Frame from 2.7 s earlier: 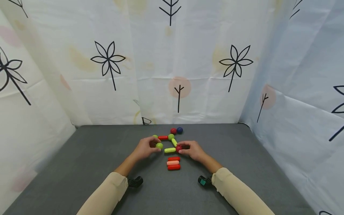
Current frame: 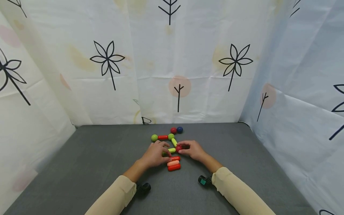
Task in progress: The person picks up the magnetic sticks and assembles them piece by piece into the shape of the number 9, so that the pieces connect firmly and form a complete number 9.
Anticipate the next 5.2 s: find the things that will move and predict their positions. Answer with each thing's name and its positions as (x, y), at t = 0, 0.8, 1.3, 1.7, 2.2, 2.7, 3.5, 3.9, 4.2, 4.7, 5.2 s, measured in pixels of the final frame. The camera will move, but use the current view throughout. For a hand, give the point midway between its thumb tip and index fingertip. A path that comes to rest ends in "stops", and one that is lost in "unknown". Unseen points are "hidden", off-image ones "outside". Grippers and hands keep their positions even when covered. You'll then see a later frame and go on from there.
red magnetic stick: (175, 158) (172, 154) (166, 147) (157, 143) (157, 144) stops
left hand: (170, 160) (169, 156) (163, 147) (156, 139) (156, 139) (155, 139) (153, 139) (153, 139) stops

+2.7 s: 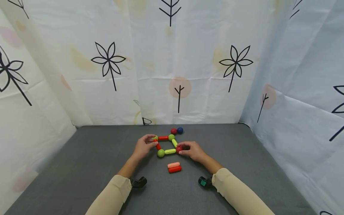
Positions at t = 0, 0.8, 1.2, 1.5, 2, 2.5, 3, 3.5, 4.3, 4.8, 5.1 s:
left hand: (155, 140) (153, 140) (154, 139) (155, 140) (155, 141) (156, 141) (155, 142) (155, 142) (166, 153) stops
right hand: (177, 150) (177, 150) (177, 150) (177, 150) (176, 150) (177, 150) (176, 150) (173, 149) (175, 151) (173, 163) (173, 164)

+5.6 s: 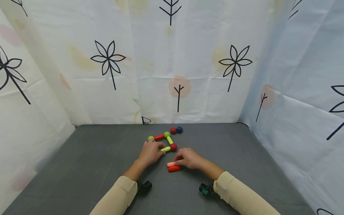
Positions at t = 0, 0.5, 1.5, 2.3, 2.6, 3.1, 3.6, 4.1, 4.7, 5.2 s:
magnetic stick-and-ball assembly: (170, 140) (166, 137) stops
pink magnetic stick: (172, 164) (173, 159) (175, 150) (173, 147) stops
left hand: (164, 152) (161, 148) stops
right hand: (173, 165) (174, 160) (175, 153) (173, 150) (173, 150) (172, 150) (172, 149) (172, 147) (173, 133) (171, 131)

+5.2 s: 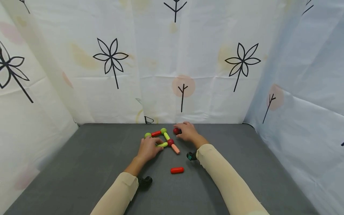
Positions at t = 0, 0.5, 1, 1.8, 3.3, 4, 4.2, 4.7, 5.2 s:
red magnetic ball: (176, 131) (177, 134) (178, 135) (181, 137) (182, 155) stops
left hand: (163, 147) (163, 147) (163, 147) (162, 147) (163, 147) (163, 147) (163, 147) (166, 149) (176, 168)
right hand: (174, 131) (174, 135) (176, 136) (178, 138) (179, 154) (179, 156) stops

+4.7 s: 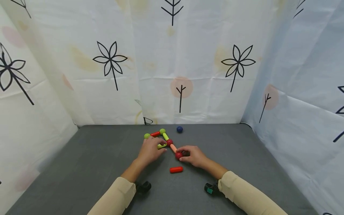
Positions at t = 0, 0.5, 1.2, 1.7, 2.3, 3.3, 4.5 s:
red magnetic stick: (176, 170) (176, 170) (174, 168) (170, 162) stops
left hand: (165, 148) (175, 167) (172, 170) (167, 165) stops
right hand: (177, 156) (177, 156) (177, 156) (177, 156) (177, 156) (177, 154) (180, 132)

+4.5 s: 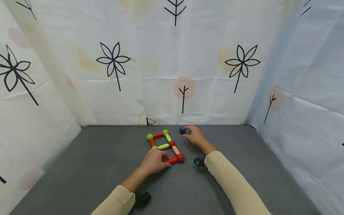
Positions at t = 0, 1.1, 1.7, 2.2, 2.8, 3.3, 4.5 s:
blue magnetic ball: (182, 130) (185, 136) (185, 141) (185, 142) (184, 144) (178, 145) (164, 158)
left hand: (169, 164) (170, 164) (169, 162) (169, 162) (165, 155) (158, 150) (157, 149)
right hand: (182, 133) (181, 138) (182, 142) (182, 144) (181, 145) (176, 147) (161, 159)

